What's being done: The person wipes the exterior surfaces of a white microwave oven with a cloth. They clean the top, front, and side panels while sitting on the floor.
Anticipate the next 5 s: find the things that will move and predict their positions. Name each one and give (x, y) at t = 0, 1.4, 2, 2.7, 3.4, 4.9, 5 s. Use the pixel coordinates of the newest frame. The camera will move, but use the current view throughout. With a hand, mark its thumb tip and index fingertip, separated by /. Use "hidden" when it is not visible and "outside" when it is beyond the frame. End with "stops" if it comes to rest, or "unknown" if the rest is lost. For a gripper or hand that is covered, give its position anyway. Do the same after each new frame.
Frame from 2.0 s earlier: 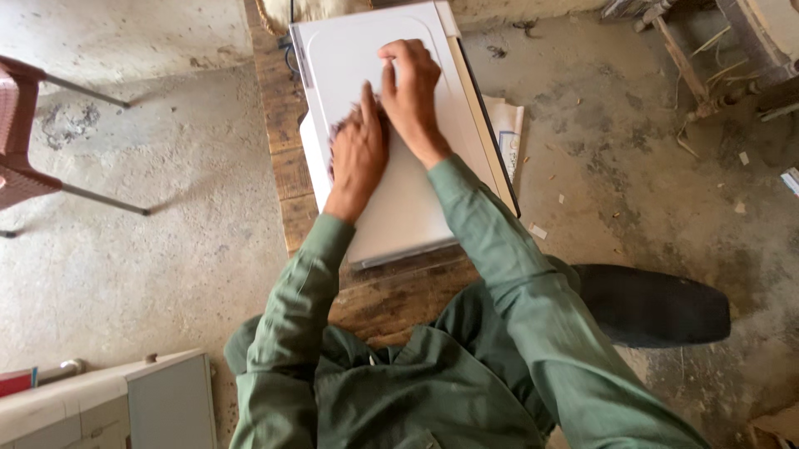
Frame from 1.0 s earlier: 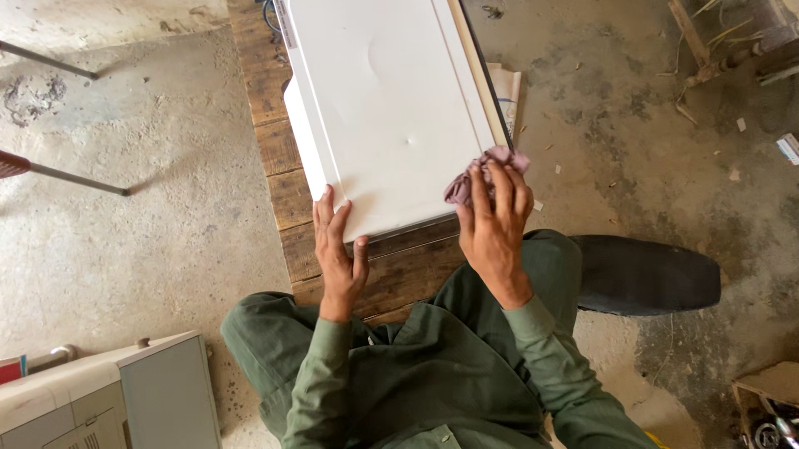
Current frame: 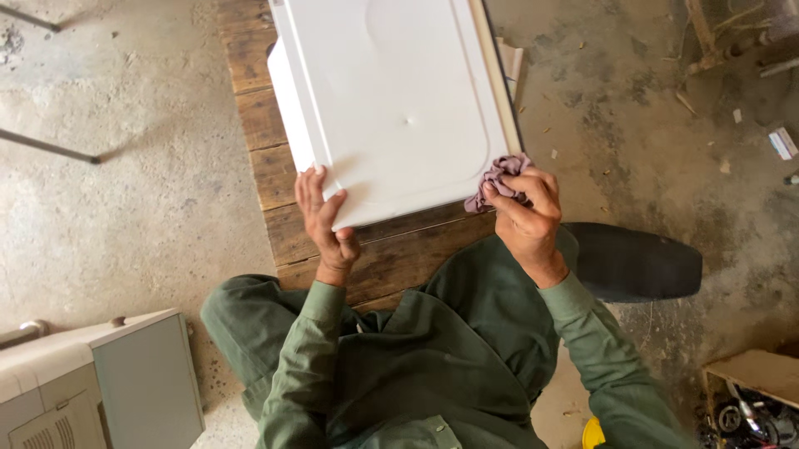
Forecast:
mauve cleaning cloth: (499, 181) (360, 210) (451, 187) (322, 142) (349, 153) (363, 129) (340, 180)
left hand: (342, 229)/(345, 189) (372, 229)/(312, 174) (370, 226)/(306, 176) (367, 222)/(305, 177) stops
right hand: (491, 189)/(485, 187) (358, 211)/(358, 217) (445, 182)/(444, 181) (316, 137)/(329, 139) (343, 144)/(354, 149) (354, 127)/(374, 138) (338, 162)/(358, 167)

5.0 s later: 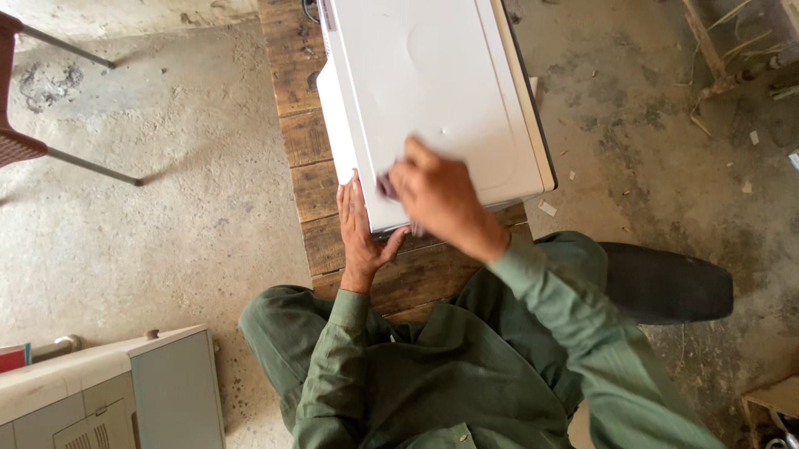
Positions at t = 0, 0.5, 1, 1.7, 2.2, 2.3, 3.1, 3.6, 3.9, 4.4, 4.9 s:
white microwave oven: (432, 96) (432, 96) (432, 96) (432, 96) (442, 88) (443, 84) (447, 81) (436, 62) (426, 70) stops
mauve cleaning cloth: (391, 187) (381, 161) (368, 131) (546, 206) (563, 176) (572, 166) (609, 61) (578, 106) (558, 136) (522, 188) (415, 154)
left hand: (410, 226)/(355, 185) (410, 225)/(357, 184) (409, 226)/(357, 185) (346, 183)/(324, 145) (381, 133)/(343, 99) (393, 136)/(352, 106) (485, 169)/(427, 160) (508, 148)/(438, 148) (493, 160)/(430, 145) (371, 200)/(357, 178) (365, 208)/(362, 193)
right hand: (390, 170)/(408, 175) (380, 153)/(399, 161) (369, 119)/(387, 124) (562, 195)/(568, 180) (573, 166)/(564, 152) (585, 152)/(574, 140) (612, 73)/(579, 78) (567, 20)/(546, 20) (557, 116)/(537, 108) (505, 203)/(526, 171) (387, 168)/(378, 157)

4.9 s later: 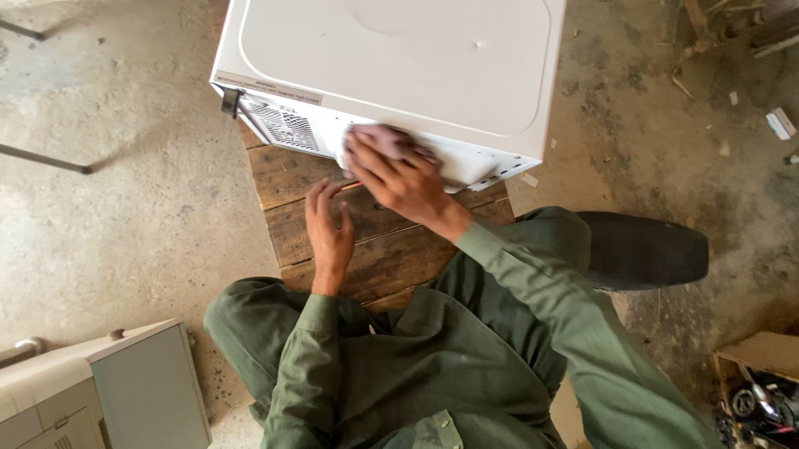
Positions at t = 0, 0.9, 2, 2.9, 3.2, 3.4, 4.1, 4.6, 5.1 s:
white microwave oven: (390, 65) (390, 65) (390, 65) (388, 43) (376, 38) (381, 41) (383, 23) stops
mauve cleaning cloth: (392, 145) (476, 166) (443, 162) (515, 144) (505, 124) (502, 131) (297, 94) (405, 115) (382, 100)
left hand: (341, 204)/(336, 188) (333, 203)/(326, 188) (328, 206)/(292, 187) (399, 160)/(325, 132) (396, 146)/(317, 114) (389, 146)/(316, 113) (288, 113)/(252, 106) (418, 127)/(404, 96) (416, 115)/(378, 89)
right hand: (362, 162)/(350, 150) (454, 179)/(438, 171) (418, 170)/(410, 160) (501, 134)/(546, 115) (490, 118)/(504, 112) (491, 138)/(497, 125) (480, 89)/(481, 67) (471, 82)/(471, 53) (471, 80)/(472, 51)

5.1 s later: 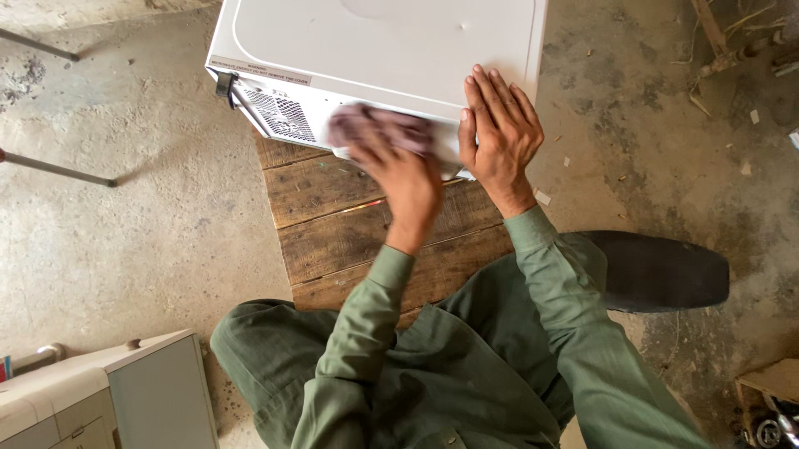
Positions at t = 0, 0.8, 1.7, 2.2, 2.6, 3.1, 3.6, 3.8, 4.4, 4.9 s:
mauve cleaning cloth: (381, 127) (402, 132) (332, 89) (292, 119) (308, 141) (249, 122) (280, 127) (288, 145) (356, 187) (312, 107)
left hand: (415, 141)/(376, 118) (441, 146)/(395, 120) (356, 93)/(295, 96) (316, 119)/(278, 122) (322, 140)/(319, 135) (275, 126)/(245, 126) (310, 124)/(319, 118) (314, 143)/(317, 137) (342, 184)/(346, 166) (345, 114)/(303, 88)

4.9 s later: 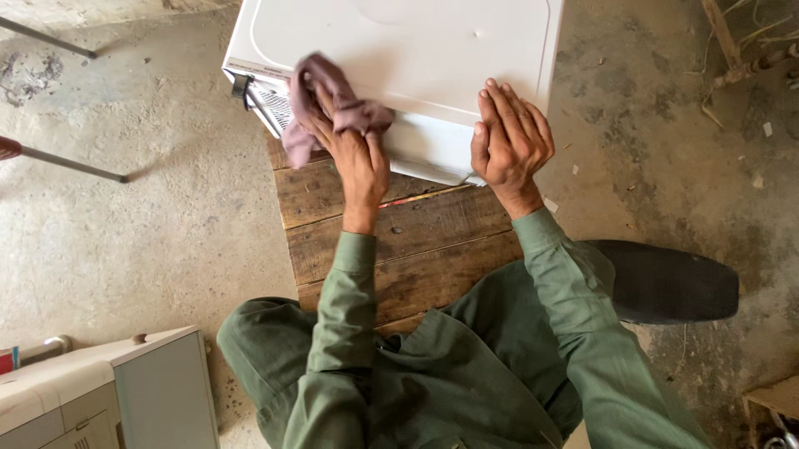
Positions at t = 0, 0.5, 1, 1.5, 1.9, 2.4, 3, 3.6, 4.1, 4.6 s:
mauve cleaning cloth: (327, 110) (316, 154) (444, 192) (474, 219) (545, 160) (493, 181) (496, 164) (361, 121) (496, 166) (445, 210)
left hand: (359, 118)/(319, 92) (315, 141)/(327, 143) (427, 179)/(445, 172) (472, 250)/(478, 216) (398, 207)/(408, 180) (388, 215)/(402, 181) (358, 245)/(353, 216) (361, 236)/(344, 208) stops
right hand: (481, 117)/(482, 91) (477, 121)/(479, 92) (521, 174)/(536, 147) (487, 212)/(486, 210) (521, 174)/(549, 165) (480, 192)/(486, 187) (464, 183)/(469, 168) (331, 152)/(331, 136) (457, 174)/(468, 163) (457, 199)/(471, 188)

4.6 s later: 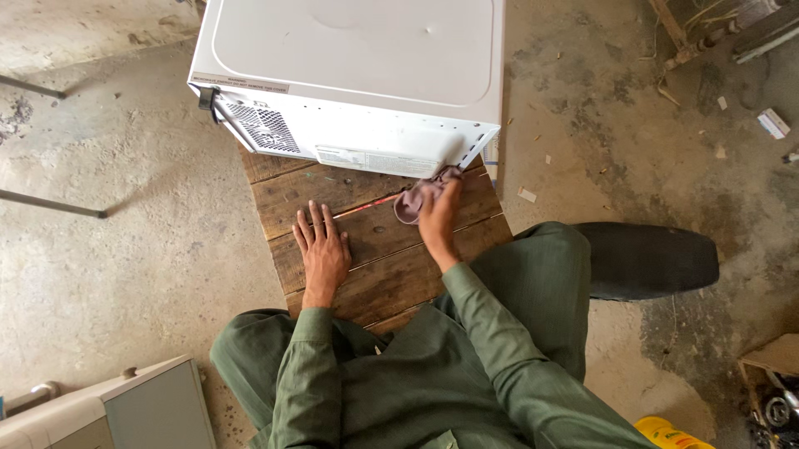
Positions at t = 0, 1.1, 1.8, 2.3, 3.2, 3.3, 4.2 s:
mauve cleaning cloth: (422, 197) (476, 147) (436, 198) (411, 228) (480, 190) (473, 194) (429, 198)
left hand: (342, 232)/(322, 207) (343, 230)/(323, 205) (344, 230)/(323, 205) (413, 239)/(404, 210) (460, 188)/(459, 174) (453, 192)/(452, 180) (441, 201)/(413, 178)
right hand: (431, 185)/(443, 173) (480, 139)/(496, 139) (442, 181)/(454, 176) (439, 216)/(426, 211) (471, 196)/(467, 181) (468, 190)/(464, 182) (439, 202)/(442, 194)

